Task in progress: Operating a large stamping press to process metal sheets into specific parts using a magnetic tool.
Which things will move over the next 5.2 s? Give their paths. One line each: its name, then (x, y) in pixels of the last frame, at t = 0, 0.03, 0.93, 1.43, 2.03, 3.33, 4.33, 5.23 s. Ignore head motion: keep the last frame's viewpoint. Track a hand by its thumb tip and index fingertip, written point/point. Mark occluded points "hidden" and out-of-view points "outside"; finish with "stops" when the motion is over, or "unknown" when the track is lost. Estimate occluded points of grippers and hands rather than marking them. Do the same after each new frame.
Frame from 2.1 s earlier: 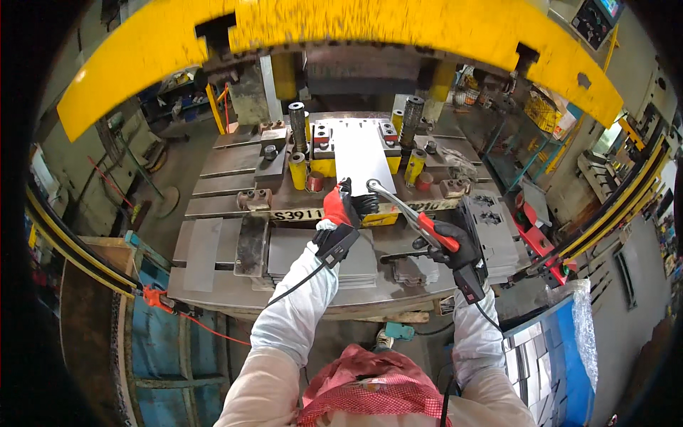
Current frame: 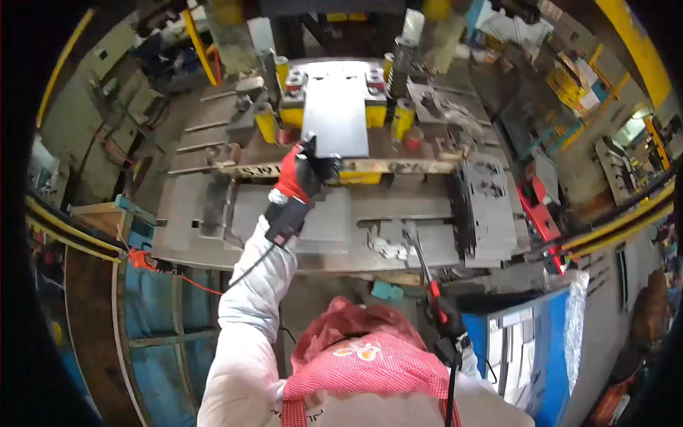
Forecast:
magnetic pickup tool with red handle: (427, 275) (428, 276) (424, 285) (421, 288) (419, 289) (390, 311) (390, 311) (392, 219)
rectangular metal sheet: (336, 112) (339, 111) (334, 93) stops
left hand: (312, 135)/(326, 136) (315, 136)/(328, 136) (316, 105)/(330, 108) (319, 108)/(340, 110) (315, 109)/(343, 113) (227, 272)/(213, 252) stops
right hand: (442, 301)/(430, 288) (440, 300)/(429, 288) (444, 312)/(426, 311) (440, 313)/(420, 304) (437, 316)/(418, 307) (406, 335)/(390, 325) (407, 338)/(389, 329) (408, 252)/(398, 228)

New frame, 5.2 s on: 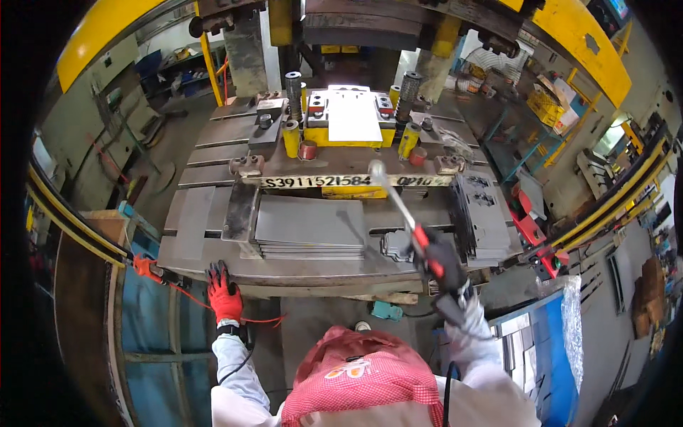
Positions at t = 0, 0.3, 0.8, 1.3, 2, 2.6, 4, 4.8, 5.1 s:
magnetic pickup tool with red handle: (409, 219) (384, 115) (448, 249) (453, 266) (411, 239) (388, 143) (435, 326) (441, 337) (437, 340)
rectangular metal sheet: (353, 115) (353, 115) (353, 115) (356, 141) (364, 208) (354, 125) stops
small stamped metal part: hidden hidden (409, 200) (407, 243) stops
left hand: (235, 286)/(220, 266) (241, 281)/(220, 266) (347, 143)/(353, 141) (323, 163)/(320, 157) (321, 120)/(338, 129) (343, 151)/(364, 155) (349, 148)/(366, 152) (351, 147)/(363, 151) (345, 146)/(362, 151)
right hand: (426, 243)/(412, 228) (401, 116)/(390, 122) (465, 270)/(448, 259) (460, 292)/(454, 273) (431, 267)/(413, 241) (404, 150)/(392, 148) (443, 338)/(432, 334) (445, 341)/(435, 336) (446, 345)/(436, 340)

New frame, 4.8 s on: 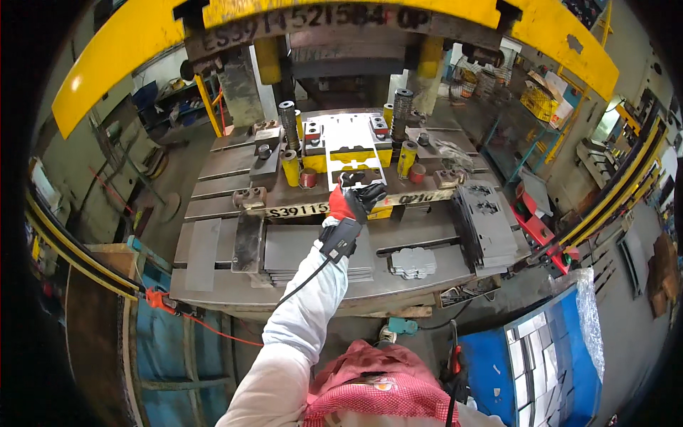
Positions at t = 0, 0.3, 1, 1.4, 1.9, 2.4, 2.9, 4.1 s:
magnetic pickup tool with red handle: (456, 348) (453, 351) (443, 281) (378, 143) (456, 273) (447, 279) (401, 256) (515, 262)
rectangular metal sheet: (352, 149) (352, 152) (353, 150) (354, 152) (288, 248) (117, 367) hidden hidden
small stamped metal part: hidden hidden hidden hidden (416, 241) (411, 265) stops
left hand: (349, 172)/(361, 174) (344, 172)/(361, 175) (349, 174)/(364, 177) (333, 181)/(347, 181) (261, 292)/(266, 282) (152, 376)/(146, 370) (323, 319)/(317, 306) (414, 290)/(421, 248)
right hand: (459, 351)/(450, 348) (461, 355)/(451, 351) (455, 309)/(443, 290) (384, 139)/(378, 148) (475, 291)/(459, 282) (458, 300)/(448, 292) (413, 274)/(409, 260) (535, 274)/(539, 269)

